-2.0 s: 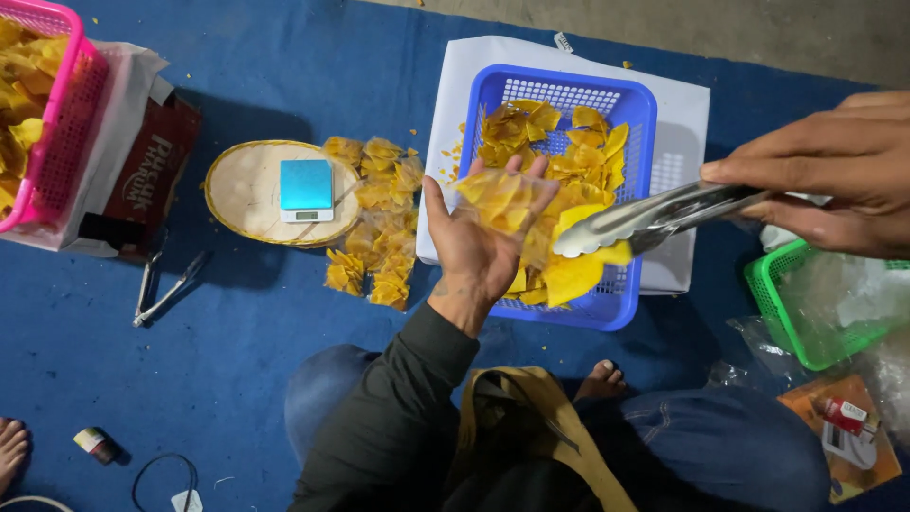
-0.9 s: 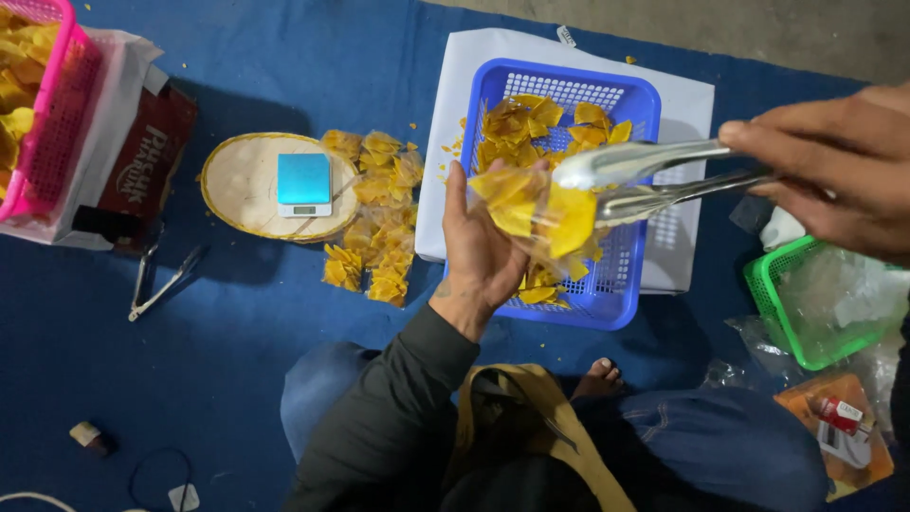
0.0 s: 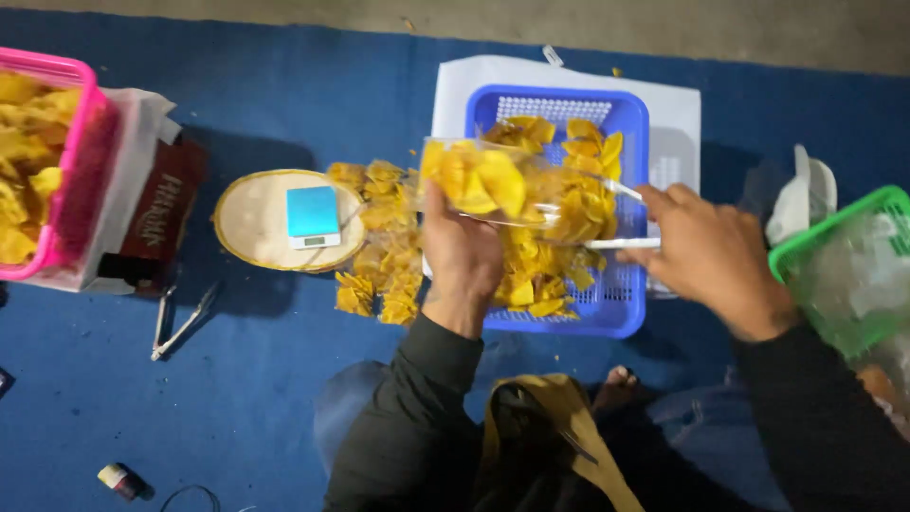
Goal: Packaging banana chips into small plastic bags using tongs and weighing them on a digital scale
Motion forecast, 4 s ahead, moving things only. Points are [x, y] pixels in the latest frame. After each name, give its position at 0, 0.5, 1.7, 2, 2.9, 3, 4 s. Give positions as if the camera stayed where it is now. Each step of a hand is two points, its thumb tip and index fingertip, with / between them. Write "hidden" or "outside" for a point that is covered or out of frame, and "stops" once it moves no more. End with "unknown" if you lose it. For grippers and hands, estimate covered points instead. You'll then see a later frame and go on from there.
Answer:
metal tongs: [626, 218] [625, 221] [635, 162] [619, 189] [612, 187] [651, 230] [583, 222]
clear plastic bag of banana chips: [491, 182] [516, 167] [436, 159] [418, 162] [413, 142] [404, 143] [419, 155]
large yellow banana chip slices: [498, 182] [522, 164] hidden hidden hidden hidden hidden
left hand: [430, 184]/[460, 157] [470, 188]/[473, 137] [449, 207]/[440, 173] [432, 213]/[424, 179] [423, 192]/[421, 159] [413, 194]/[410, 159] [386, 186]/[419, 154]
right hand: [621, 259]/[639, 194] [623, 252]/[627, 202] [629, 190]/[666, 171] [617, 216]/[636, 173] [628, 215]/[621, 169] [665, 264]/[623, 206] [610, 218]/[616, 206]

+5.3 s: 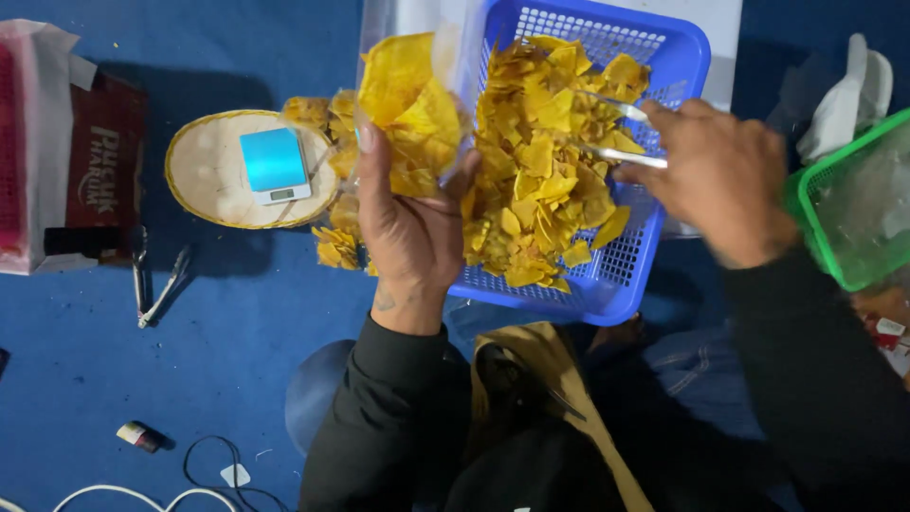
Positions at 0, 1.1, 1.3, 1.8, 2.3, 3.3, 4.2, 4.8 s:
metal tongs: [626, 135] [613, 196] [679, 168] [741, 141] [724, 78] [629, 163] [621, 237] [624, 245]
clear plastic bag of banana chips: [412, 100] [421, 110] [442, 119] [462, 134] [480, 142] [496, 170] [9, 99] [48, 86]
small bunch of banana chips: hidden [522, 208] [542, 177] [602, 152] [588, 50] [500, 166] hidden hidden
left hand: [370, 140]/[387, 94] [338, 144]/[385, 100] [328, 142]/[379, 99] [355, 140]/[401, 135] [369, 177]/[423, 146] [387, 177]/[459, 149] [19, 178]/outside [110, 135]/[45, 113]
right hand: [616, 178]/[647, 101] [624, 222]/[605, 176] [704, 202]/[674, 144] [763, 182]/[741, 125] [745, 146]/[735, 75] [651, 207]/[635, 152] [640, 277]/[616, 211] [648, 289]/[624, 222]

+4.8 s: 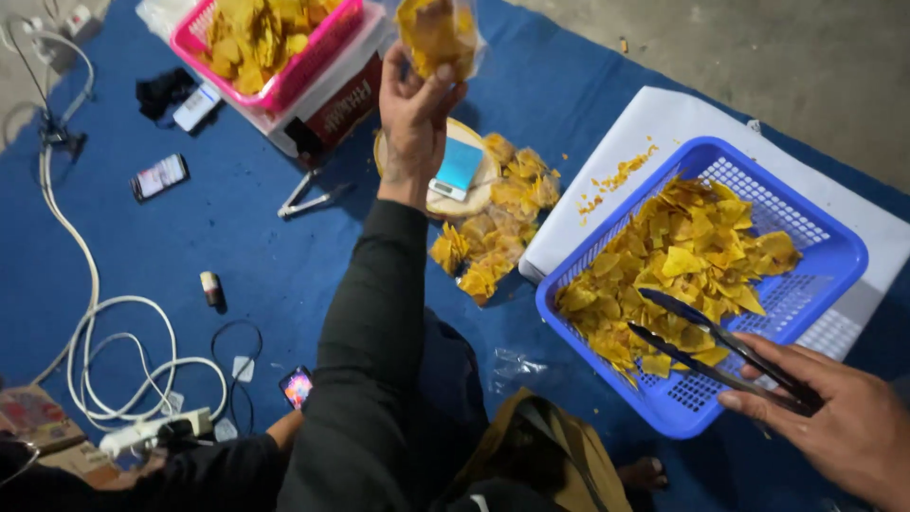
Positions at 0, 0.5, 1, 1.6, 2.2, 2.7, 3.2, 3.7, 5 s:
metal tongs: [725, 356] [742, 360] [745, 370] [742, 362] [761, 376] [766, 384] [765, 378] [771, 382] [772, 380]
clear plastic bag of banana chips: [438, 34] [406, 92] [439, 120] [478, 163] [418, 136] [437, 142] [430, 121] [438, 143] [437, 153]
left hand: [445, 73]/[419, 47] [395, 98]/[394, 100] [443, 122]/[444, 124] [478, 158]/[471, 158] [419, 127]/[416, 124] [426, 135]/[415, 137] [415, 119]/[412, 118] [421, 134]/[419, 136] [401, 142]/[392, 158]
right hand: [729, 404]/[735, 336] [747, 409]/[755, 338] [752, 424]/[759, 350] [747, 417]/[757, 344] [766, 432]/[775, 356] [772, 444]/[782, 369] [773, 442]/[779, 364] [781, 447]/[789, 364] [785, 443]/[795, 361]

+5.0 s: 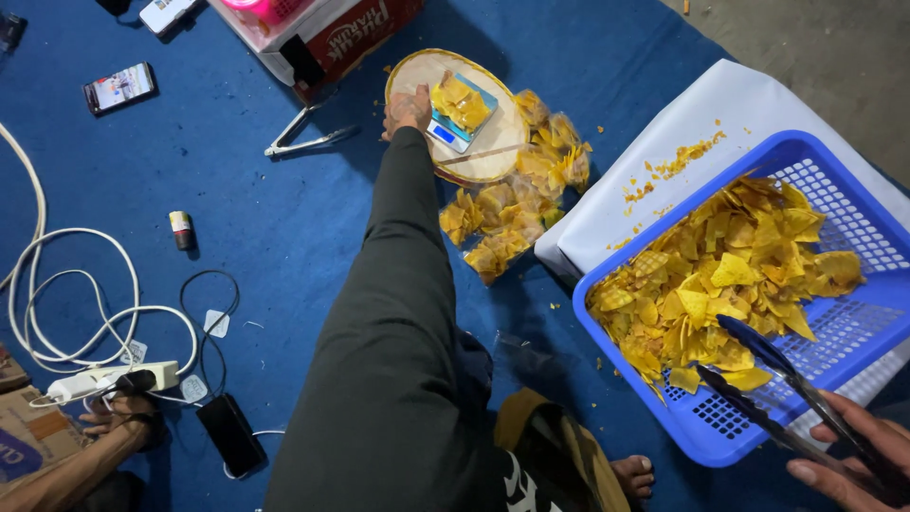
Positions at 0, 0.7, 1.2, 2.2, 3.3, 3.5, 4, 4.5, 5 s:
metal tongs: [796, 405] [804, 403] [848, 394] [784, 340] [852, 351] [872, 356] [822, 297] [908, 362] outside
clear plastic bag of banana chips: [459, 102] [459, 102] [466, 93] [747, 79] [756, 184] [751, 190] [743, 195] [736, 198] [724, 242]
small bunch of banana chips: hidden hidden hidden hidden hidden hidden hidden [847, 268] [817, 315]
left hand: [422, 82]/[407, 100] [428, 85]/[416, 103] [443, 63]/[436, 63] [755, 89]/[781, 45] [729, 241]/[806, 194] [720, 236]/[778, 199] [710, 237]/[766, 200] [697, 236]/[755, 200] [684, 267]/[724, 233]
right hand: [798, 470]/[827, 390] [806, 468]/[837, 388] [835, 442]/[909, 396] [767, 365]/[813, 335] [839, 375]/[883, 343] [844, 383]/outside [799, 324]/[856, 294] [895, 394]/outside [893, 446]/outside

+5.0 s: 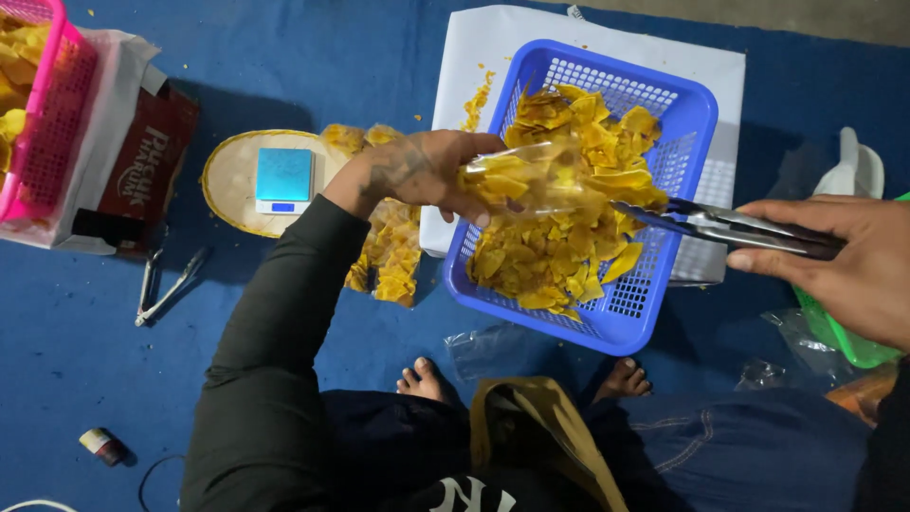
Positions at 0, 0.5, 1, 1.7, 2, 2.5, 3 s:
metal tongs: [732, 228] [770, 243] [713, 257] [727, 262] [817, 171] [705, 216] [666, 226]
clear plastic bag of banana chips: [519, 178] [542, 187] [552, 219] [585, 236] [558, 154] [531, 95] [479, 66]
small bunch of banana chips: [626, 188] [652, 196] [615, 231] [596, 235] hidden hidden hidden
left hand: [491, 225]/[513, 172] [501, 219]/[535, 184] [502, 233]/[547, 195] [540, 261]/[573, 240] [536, 221]/[585, 172] [555, 164]/[582, 110] [494, 98]/[507, 59]
right hand: [732, 258]/[741, 207] [764, 274]/[775, 225] [718, 286]/[734, 236] [738, 312]/[767, 225] [800, 242]/[876, 147] [689, 264]/[738, 210] [668, 282]/[701, 215]

